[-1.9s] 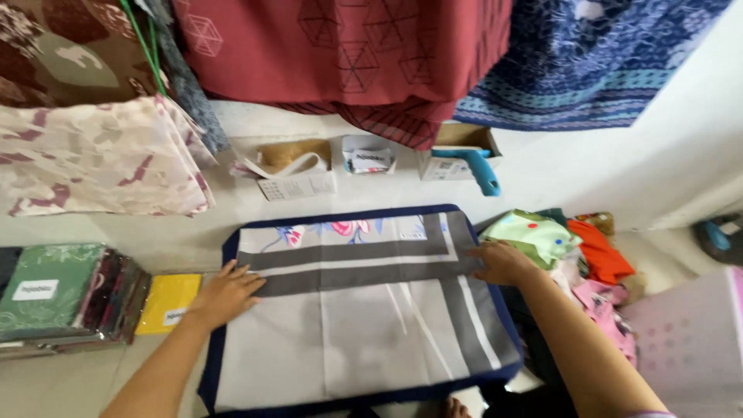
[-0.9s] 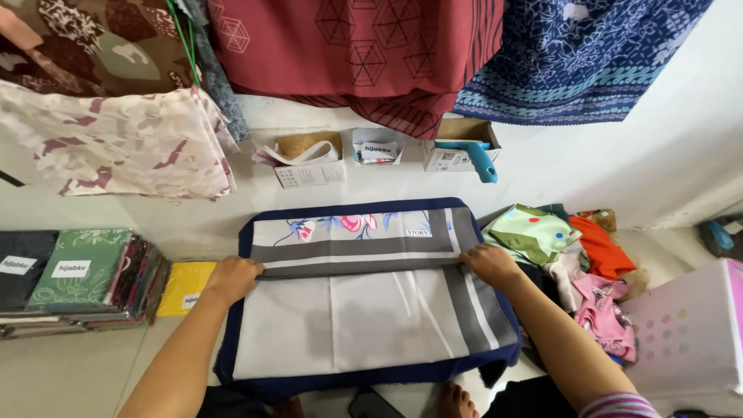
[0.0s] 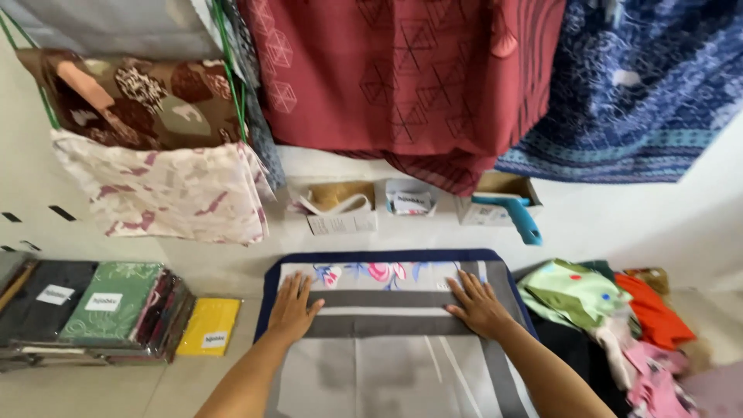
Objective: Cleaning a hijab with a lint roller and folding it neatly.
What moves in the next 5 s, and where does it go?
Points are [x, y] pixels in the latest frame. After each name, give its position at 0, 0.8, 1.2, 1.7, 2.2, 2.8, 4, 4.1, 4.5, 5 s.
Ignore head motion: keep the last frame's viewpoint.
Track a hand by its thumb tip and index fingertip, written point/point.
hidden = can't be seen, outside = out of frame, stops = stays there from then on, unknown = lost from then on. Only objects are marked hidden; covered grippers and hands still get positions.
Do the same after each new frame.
grey floral hijab: [395, 343] [395, 343] [395, 343] [397, 347] [396, 334] [391, 326] [387, 299] [386, 301] [387, 302] [387, 292]
left hand: [324, 301]/[311, 277] [278, 368]/[273, 348] outside/[289, 416] outside [291, 371]/[289, 366] [271, 358]/[270, 355] [290, 263]/[285, 264] [290, 264]/[284, 260] [287, 265]/[284, 265] [265, 265]/[263, 262]
right hand: [448, 309]/[449, 280] [468, 336]/[455, 304] [459, 398]/[450, 373] outside/[425, 404] [450, 401]/[439, 388] [528, 370]/[528, 367] [491, 263]/[495, 264] [490, 264]/[496, 259] [490, 267]/[491, 260] [510, 255]/[518, 250]

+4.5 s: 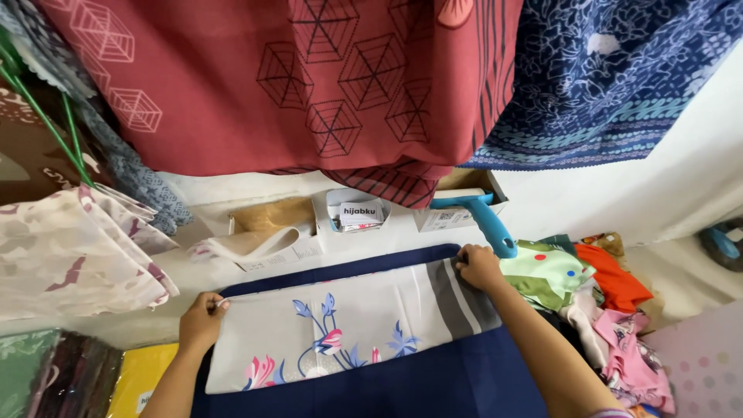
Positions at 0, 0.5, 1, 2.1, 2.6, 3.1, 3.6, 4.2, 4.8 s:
grey floral hijab: [352, 323] [349, 321] [365, 369] [374, 370] [373, 373] [370, 382] stops
blue lint roller: [479, 214] [479, 214] [479, 214] [479, 214] [479, 214] [479, 214] [478, 206] [549, 182] [334, 409]
left hand: [225, 302]/[221, 302] [189, 317]/[186, 313] [136, 361]/[125, 345] [356, 408]/[354, 364] [312, 406]/[307, 355] [268, 414]/[270, 364] [161, 379]/[144, 340] [167, 400]/[169, 373] outside/[249, 377]
right hand: [459, 264]/[459, 255] [481, 255]/[489, 248] [547, 285]/[549, 262] [401, 392]/[384, 358] [443, 370]/[433, 328] [478, 326]/[477, 296] [477, 224]/[489, 202] [578, 250]/[556, 233] [370, 402]/[335, 396]

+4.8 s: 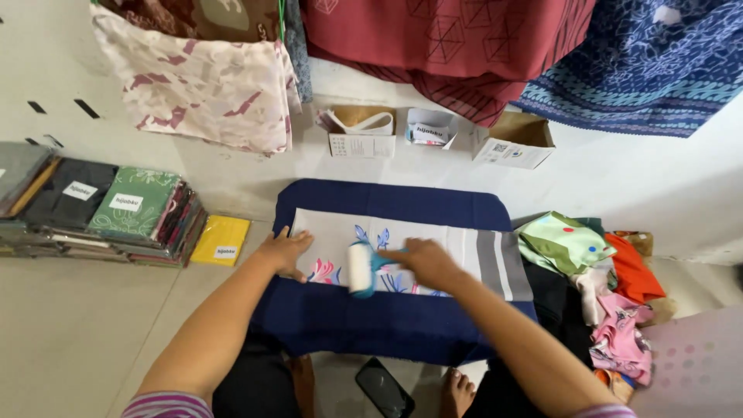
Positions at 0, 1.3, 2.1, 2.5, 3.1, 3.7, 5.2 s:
blue lint roller: [371, 266] [493, 248] [415, 220] [499, 233] [441, 267] [524, 248] [529, 151]
left hand: [306, 281]/[311, 238] [311, 256]/[310, 230] [324, 240]/[326, 219] [324, 241]/[327, 220] [326, 240]/[328, 216] [324, 241]/[326, 217] [304, 230]/[304, 212]
right hand: [401, 263]/[378, 250] [526, 256]/[513, 235] [441, 217]/[426, 207] [530, 235]/[513, 219] [476, 257]/[458, 248] [563, 249]/[543, 234] [508, 239]/[501, 229]

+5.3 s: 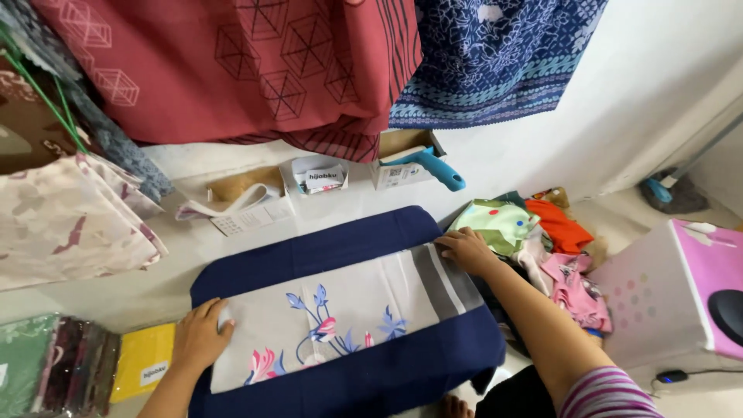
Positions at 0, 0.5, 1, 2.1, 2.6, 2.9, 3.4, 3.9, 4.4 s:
grey floral hijab: [345, 313] [344, 317] [343, 315] [349, 310] [364, 300] [393, 300] [403, 289] [403, 290] [410, 290]
left hand: [231, 323]/[225, 300] [227, 310]/[223, 300] [225, 310]/[215, 307] [227, 358]/[227, 317] [266, 318]/[251, 262] [360, 293]/[346, 236] [458, 297]/[445, 252] [468, 286]/[453, 245] [471, 273]/[453, 236]
right hand: [442, 253]/[433, 242] [431, 242]/[434, 244] [424, 246]/[422, 243] [360, 347]/[322, 294] [374, 350]/[325, 294] [394, 287]/[384, 266] [459, 247]/[456, 256] [457, 263]/[451, 267] [452, 267]/[467, 267]

